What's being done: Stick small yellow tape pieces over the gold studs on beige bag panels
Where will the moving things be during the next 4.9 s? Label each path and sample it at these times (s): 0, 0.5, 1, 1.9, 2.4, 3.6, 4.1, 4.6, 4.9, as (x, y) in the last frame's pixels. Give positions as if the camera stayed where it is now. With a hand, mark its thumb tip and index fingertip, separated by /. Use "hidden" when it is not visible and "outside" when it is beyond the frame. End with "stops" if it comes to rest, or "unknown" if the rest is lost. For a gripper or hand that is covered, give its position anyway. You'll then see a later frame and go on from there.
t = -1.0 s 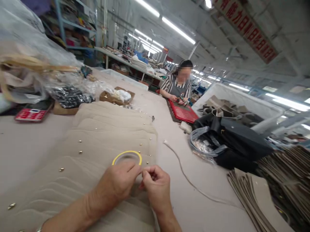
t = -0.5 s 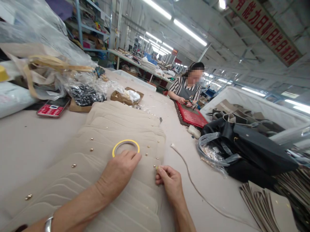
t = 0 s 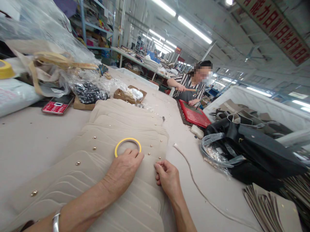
thin yellow tape roll: (128, 150) (127, 150) (129, 150) (121, 166) (113, 173) (140, 162) (136, 160) (133, 158) (123, 161)
left hand: (134, 160)/(138, 163) (134, 159)/(138, 162) (137, 158)/(140, 160) (126, 182)/(127, 186) (113, 198)/(120, 202) (148, 173)/(162, 162) unknown
right hand: (156, 163)/(156, 167) (156, 164)/(154, 169) (160, 160)/(151, 155) (158, 167)/(152, 165) (136, 183)/(134, 177) (159, 175)/(154, 171) (152, 175)/(147, 181) (154, 162)/(155, 169) (152, 164)/(152, 169)

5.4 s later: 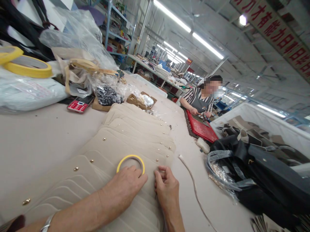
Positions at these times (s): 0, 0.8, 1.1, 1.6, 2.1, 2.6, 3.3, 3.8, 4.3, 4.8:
thin yellow tape roll: (131, 168) (136, 166) (135, 168) (135, 165) (138, 168) (133, 171) (133, 176) (133, 177) (135, 151) (142, 147)
left hand: (133, 183)/(139, 187) (137, 181)/(143, 186) (143, 181)/(155, 168) (139, 179)/(152, 172) (143, 182)/(143, 191) (137, 188)/(140, 194) (139, 197)/(136, 204) (140, 196)/(137, 203) (137, 163)/(144, 165) (146, 159)/(149, 161)
right hand: (156, 171)/(157, 169) (159, 166)/(157, 167) (158, 177)/(154, 174) (151, 182)/(146, 185) (159, 174)/(158, 180) (152, 192)/(152, 199) (151, 194)/(149, 200) (153, 195)/(149, 197) (162, 182)/(156, 182) (166, 177)/(165, 168)

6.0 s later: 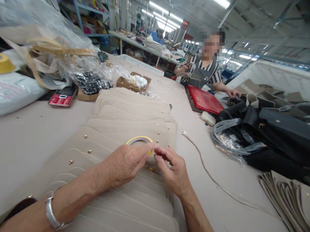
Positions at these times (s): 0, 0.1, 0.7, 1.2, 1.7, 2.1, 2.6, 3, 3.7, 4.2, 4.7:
thin yellow tape roll: (139, 145) (138, 146) (135, 145) (134, 144) (134, 148) (134, 148) (135, 149) (138, 148) (140, 148) (140, 146) (134, 144)
small yellow tape piece: hidden hidden hidden (161, 159) (157, 163) (156, 165) (155, 168) (155, 171) stops
right hand: (159, 157)/(153, 152) (157, 158)/(151, 153) (158, 159)/(153, 163) (161, 157)/(161, 161) (158, 162)/(157, 167) (158, 162)/(157, 164) (159, 162)/(156, 166) (159, 165)/(157, 172) (158, 160)/(152, 164) (160, 149)/(160, 153) (156, 148)/(155, 151)

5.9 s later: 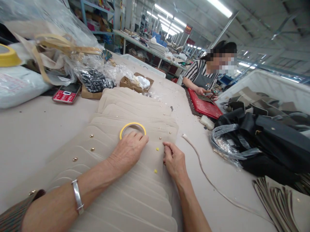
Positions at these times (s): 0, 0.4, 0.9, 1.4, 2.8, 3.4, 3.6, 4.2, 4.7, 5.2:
thin yellow tape roll: (133, 133) (143, 144) (142, 145) (143, 146) (136, 147) (141, 147) (142, 148) (143, 146) (140, 148) (140, 148)
small yellow tape piece: hidden hidden hidden (164, 152) (158, 156) (157, 165) stops
small yellow tape piece: hidden hidden hidden hidden hidden hidden hidden (161, 152) (160, 146) (160, 146)
left hand: (142, 144)/(144, 145) (149, 157)/(155, 157) (149, 157)/(156, 150) (151, 157)/(150, 163) (140, 159)/(144, 164) (151, 160)/(160, 149) (152, 161)/(160, 150) (150, 157)/(150, 164) (146, 161)/(148, 164) (144, 159)/(148, 163)
right hand: (167, 147)/(162, 145) (167, 148)/(163, 145) (158, 158)/(153, 161) (163, 153)/(162, 157) (161, 158)/(158, 160) (161, 161)/(156, 156) (158, 161)/(153, 160) (161, 153)/(160, 156) (161, 145)/(160, 149) (163, 147)/(161, 149)

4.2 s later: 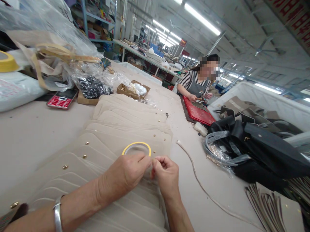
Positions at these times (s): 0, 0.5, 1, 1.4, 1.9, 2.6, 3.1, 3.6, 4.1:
thin yellow tape roll: (137, 153) (134, 155) (134, 155) (134, 154) (128, 136) (132, 138) (131, 153) (134, 152) (135, 153)
small yellow tape piece: (155, 159) (154, 153) (154, 153) (152, 152) (153, 152) (154, 152) (154, 152) hidden hidden
left hand: (143, 165)/(144, 172) (139, 169)/(142, 172) (138, 167)/(142, 171) (139, 166)/(142, 169) (136, 146)/(139, 147) (137, 149)/(141, 151) (137, 164)/(142, 166) (142, 162)/(154, 150) (143, 161)/(146, 163)
right hand: (155, 160)/(153, 163) (156, 152)/(154, 155) (157, 154)/(155, 156) (155, 153)/(153, 155) (155, 152)/(152, 154) (162, 151)/(157, 147) (159, 153)/(156, 149) (157, 160)/(153, 156) (153, 164)/(148, 165)

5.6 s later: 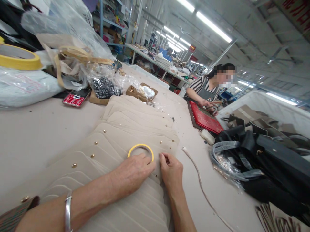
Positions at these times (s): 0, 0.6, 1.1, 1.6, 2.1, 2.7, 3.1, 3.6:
thin yellow tape roll: (140, 156) (143, 154) (142, 153) (141, 157) (140, 162) (140, 161) (143, 157) (154, 137)
left hand: (142, 168)/(147, 174) (150, 165)/(161, 154) (150, 163)/(149, 170) (148, 172)/(149, 175) (144, 177)/(146, 183) (147, 175)/(147, 180) (148, 172)/(150, 177) (160, 149)/(166, 138)
right hand: (162, 155)/(159, 156) (159, 166)/(154, 164) (158, 165)/(156, 167) (161, 171)/(159, 176) (158, 177)/(155, 183) (162, 175)/(162, 177) (158, 176)/(154, 182) (217, 160)/(224, 150)

